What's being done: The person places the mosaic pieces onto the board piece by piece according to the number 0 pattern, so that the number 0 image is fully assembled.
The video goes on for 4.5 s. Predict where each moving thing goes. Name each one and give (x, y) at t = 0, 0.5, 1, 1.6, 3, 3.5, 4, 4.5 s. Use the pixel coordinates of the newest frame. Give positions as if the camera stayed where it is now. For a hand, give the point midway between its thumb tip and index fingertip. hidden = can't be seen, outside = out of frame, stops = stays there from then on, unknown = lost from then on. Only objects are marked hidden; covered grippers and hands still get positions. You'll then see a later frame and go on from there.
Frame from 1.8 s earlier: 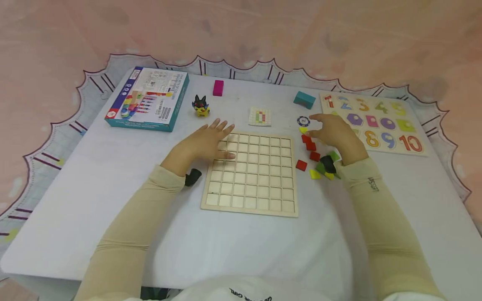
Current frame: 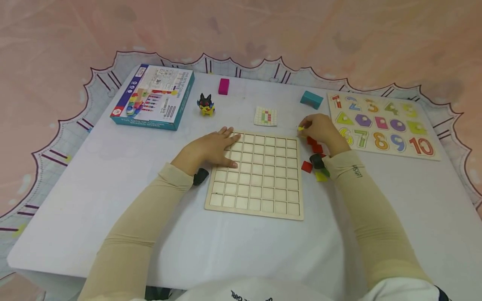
yellow triangular mosaic tile: (300, 129) (292, 132) (273, 135) (256, 144) (247, 148) stops
right hand: (294, 131) (287, 130) (268, 131) (253, 139) (243, 146) (260, 138) (300, 138) (305, 139)

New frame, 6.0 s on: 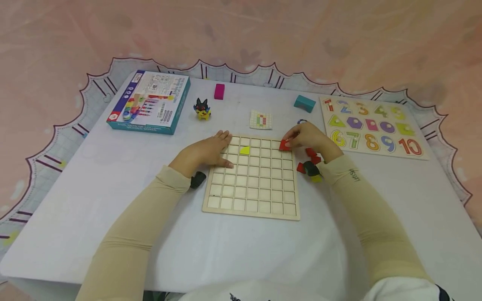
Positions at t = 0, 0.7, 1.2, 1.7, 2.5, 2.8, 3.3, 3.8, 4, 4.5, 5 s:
red square mosaic tile: (285, 145) (257, 150) stops
yellow triangular mosaic tile: (325, 143) (325, 143) (325, 143) (325, 143) (325, 143) (324, 144) (324, 142) (323, 143) (321, 145) (305, 144) (280, 148)
right hand: (280, 142) (251, 147) (249, 149) (255, 144) (308, 138) (317, 141) (318, 142) (317, 143) (316, 143) (299, 140) (274, 143)

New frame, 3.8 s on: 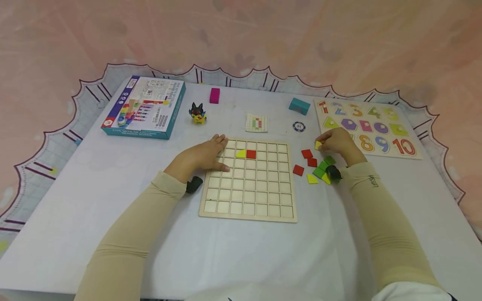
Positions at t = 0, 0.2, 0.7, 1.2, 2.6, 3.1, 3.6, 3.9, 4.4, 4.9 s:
yellow triangular mosaic tile: (318, 145) (317, 147) (300, 145) (276, 150) (261, 155) stops
right hand: (313, 145) (312, 144) (295, 142) (270, 146) (256, 152) (279, 146) (298, 150) stops

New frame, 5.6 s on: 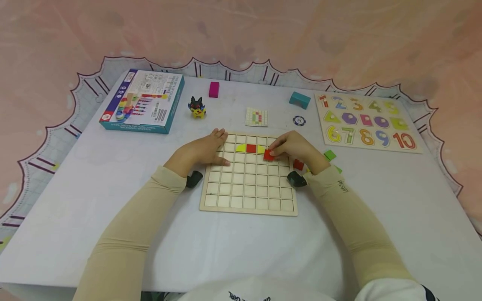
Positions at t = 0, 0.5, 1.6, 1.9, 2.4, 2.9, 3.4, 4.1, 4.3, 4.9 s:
red square mosaic tile: (312, 157) (312, 157) (312, 157) (312, 157) (312, 156) (312, 156) (310, 158) (290, 157) (276, 163) (262, 168)
right hand: (265, 152) (257, 155) (267, 149) (288, 147) (303, 155) (302, 157) (302, 156) (284, 154) (269, 160) (256, 166)

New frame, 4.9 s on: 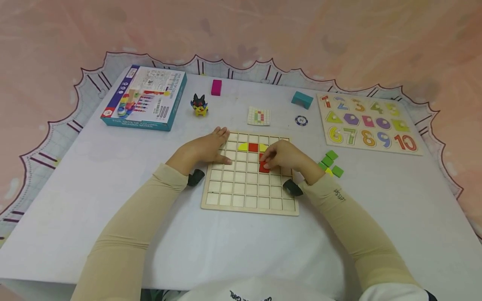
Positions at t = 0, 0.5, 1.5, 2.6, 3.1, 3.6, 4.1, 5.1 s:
red square mosaic tile: (301, 165) (301, 165) (301, 165) (300, 165) (290, 165) (271, 170) (265, 178) (264, 178)
right hand: (258, 165) (256, 166) (289, 157) (295, 162) (285, 161) (265, 167) (258, 175) (286, 162)

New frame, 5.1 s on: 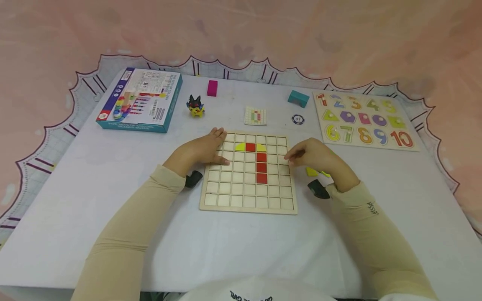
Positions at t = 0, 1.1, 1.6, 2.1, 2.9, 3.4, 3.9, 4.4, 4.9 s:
yellow triangular mosaic tile: (326, 174) (326, 171) (326, 173) (318, 173) (278, 178) (263, 188) stops
right hand: (283, 161) (319, 172) (320, 173) (315, 171) (273, 176) (258, 184) (258, 187) (258, 186) (283, 174)

